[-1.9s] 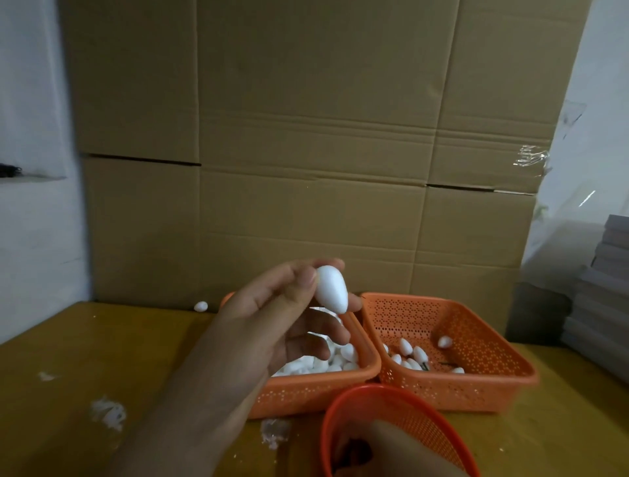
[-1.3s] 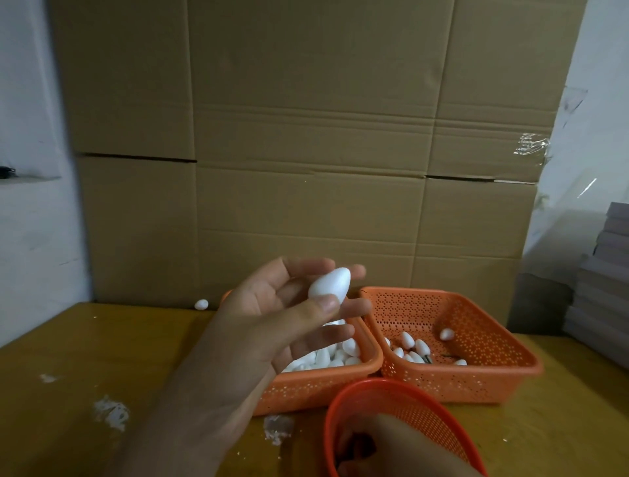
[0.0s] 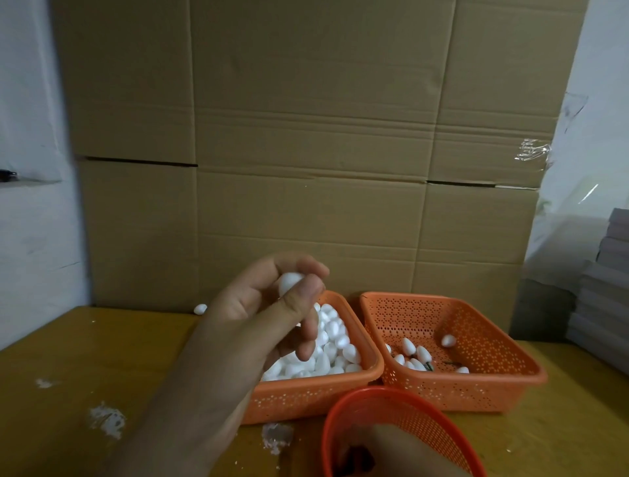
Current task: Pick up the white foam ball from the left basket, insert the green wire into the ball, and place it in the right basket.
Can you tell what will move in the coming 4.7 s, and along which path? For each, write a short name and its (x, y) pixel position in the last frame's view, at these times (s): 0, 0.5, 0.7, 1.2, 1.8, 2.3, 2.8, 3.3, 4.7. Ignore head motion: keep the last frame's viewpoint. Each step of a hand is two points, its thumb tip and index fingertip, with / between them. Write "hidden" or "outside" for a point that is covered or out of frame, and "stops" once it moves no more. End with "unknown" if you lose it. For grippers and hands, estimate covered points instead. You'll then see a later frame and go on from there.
white foam egg-shaped ball: (291, 286) (299, 282) (286, 279) (312, 284) (327, 301) (299, 284) (298, 290) (337, 290) (361, 316)
short green wire stem: hidden hidden hidden (382, 367) (400, 293) (407, 291) (358, 313) (367, 308) (380, 317)
left hand: (319, 288)/(328, 278) (328, 289)/(325, 266) (310, 274)/(323, 272) (316, 291)/(344, 252) (325, 282)/(337, 281) (281, 231)/(328, 287) (287, 254)/(325, 261) (317, 285)/(340, 270) (355, 321)/(367, 295)
right hand: (338, 432)/(331, 421) (326, 428)/(321, 403) (335, 423)/(323, 406) (384, 353)/(382, 361) (427, 300)/(405, 293) (436, 296)/(413, 289) (382, 339)/(368, 329) (377, 329)/(372, 322) (375, 331)/(376, 325)

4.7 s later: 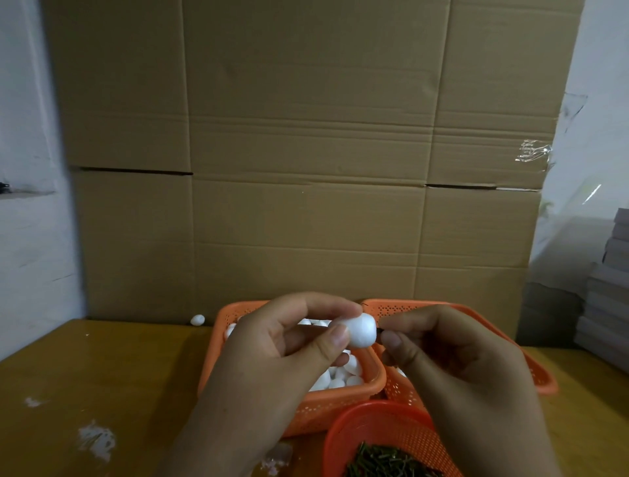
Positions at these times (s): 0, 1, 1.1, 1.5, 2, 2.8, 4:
white foam egg-shaped ball: (358, 330) (349, 324) (349, 324) (350, 325) (351, 331) (357, 308) (383, 316)
short green wire stem: (379, 330) (377, 327) (377, 327) (373, 328) (374, 334) (369, 335) (380, 344)
left hand: (352, 336)/(364, 308) (331, 310)/(357, 303) (332, 311)/(358, 304) (339, 313)/(358, 299) (353, 343)/(360, 302) (386, 352)/(383, 310) (387, 354)/(396, 357)
right hand: (375, 345)/(374, 340) (369, 345)/(365, 321) (366, 331)/(362, 322) (374, 331)/(365, 326) (378, 337)/(370, 340) (377, 341)/(354, 354) (394, 330)/(370, 314)

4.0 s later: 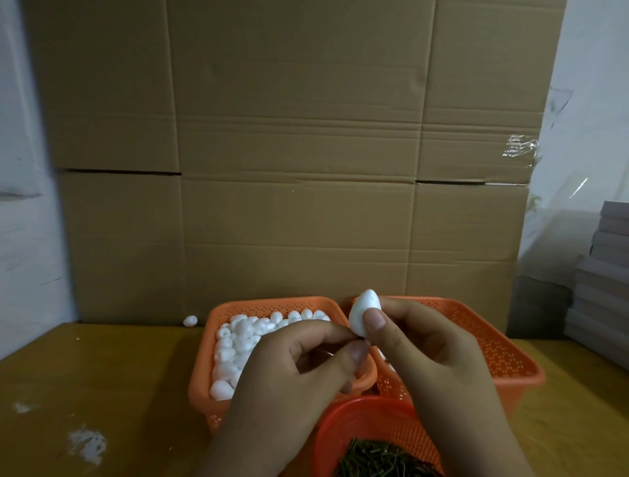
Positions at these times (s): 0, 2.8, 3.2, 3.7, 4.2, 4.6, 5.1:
white foam egg-shaped ball: hidden hidden (315, 353) (356, 324) (416, 292) (391, 305) (337, 305)

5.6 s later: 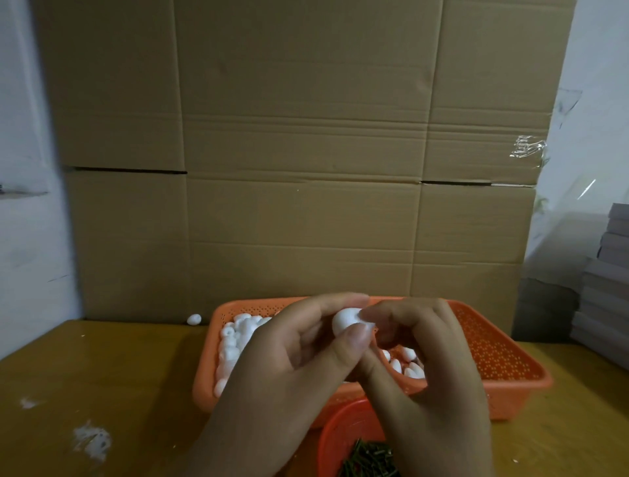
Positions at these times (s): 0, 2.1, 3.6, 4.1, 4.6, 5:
short green wire stem: hidden hidden hidden hidden (373, 312) (366, 330)
white foam egg-shaped ball: (351, 323) (339, 325) (308, 299) (320, 306) (330, 313) (342, 330)
short green wire stem: hidden hidden hidden (396, 308) (373, 312) (366, 330)
left hand: (371, 342)/(380, 298) (354, 340)/(359, 296) (324, 319)/(324, 276) (334, 324)/(339, 285) (347, 334)/(354, 287) (362, 360)/(374, 306)
right hand: (343, 343)/(351, 322) (376, 316)/(340, 321) (342, 453)/(335, 450) (396, 332)/(367, 323) (388, 330)/(373, 304) (370, 340)/(370, 328)

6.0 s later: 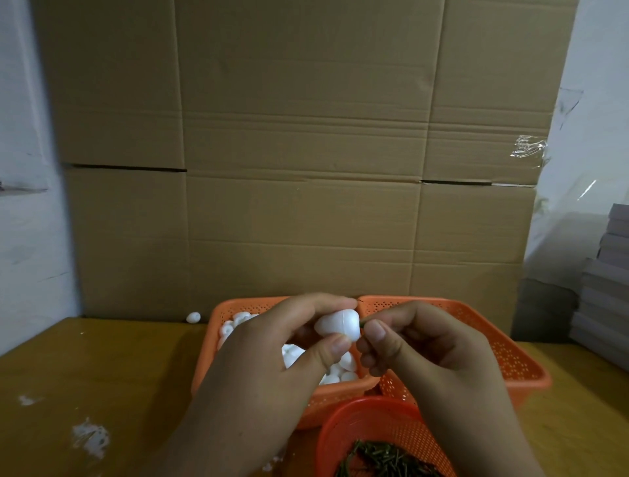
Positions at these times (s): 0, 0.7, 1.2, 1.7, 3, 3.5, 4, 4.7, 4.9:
short green wire stem: (363, 326) (362, 331) (362, 335) (355, 339) hidden hidden hidden hidden hidden
white foam egg-shaped ball: (339, 325) (340, 312) (378, 311) (366, 318) hidden hidden hidden hidden hidden
short green wire stem: (363, 326) (362, 331) (362, 335) (355, 339) hidden hidden hidden hidden hidden
left hand: (351, 346)/(365, 296) (354, 338)/(360, 295) (368, 337)/(367, 325) (359, 347)/(364, 346) (304, 373)/(277, 405) unknown
right hand: (372, 339)/(359, 341) (354, 318)/(348, 322) (394, 322)/(370, 304) (374, 325)/(358, 307) (345, 423)/(324, 409) unknown

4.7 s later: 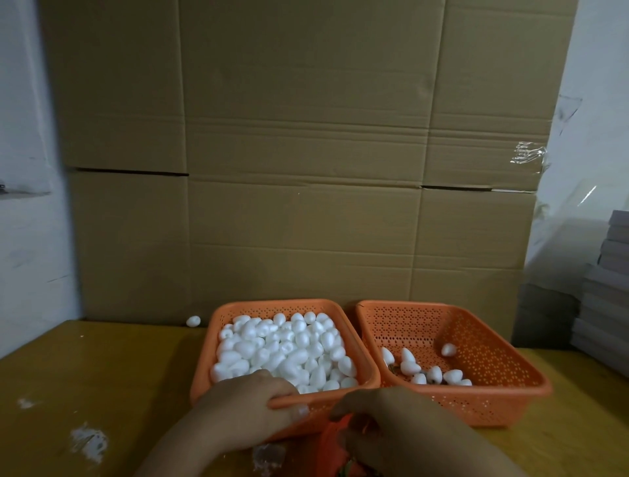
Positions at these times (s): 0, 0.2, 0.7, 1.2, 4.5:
white foam egg-shaped ball: hidden hidden (278, 387) (342, 341) hidden
left hand: (312, 403)/(306, 400) (311, 411)/(299, 411) (309, 385)/(301, 388) (330, 334)/(334, 321) unknown
right hand: (334, 426)/(313, 401) (331, 428)/(310, 401) (330, 408)/(311, 380) (327, 359)/(321, 317) unknown

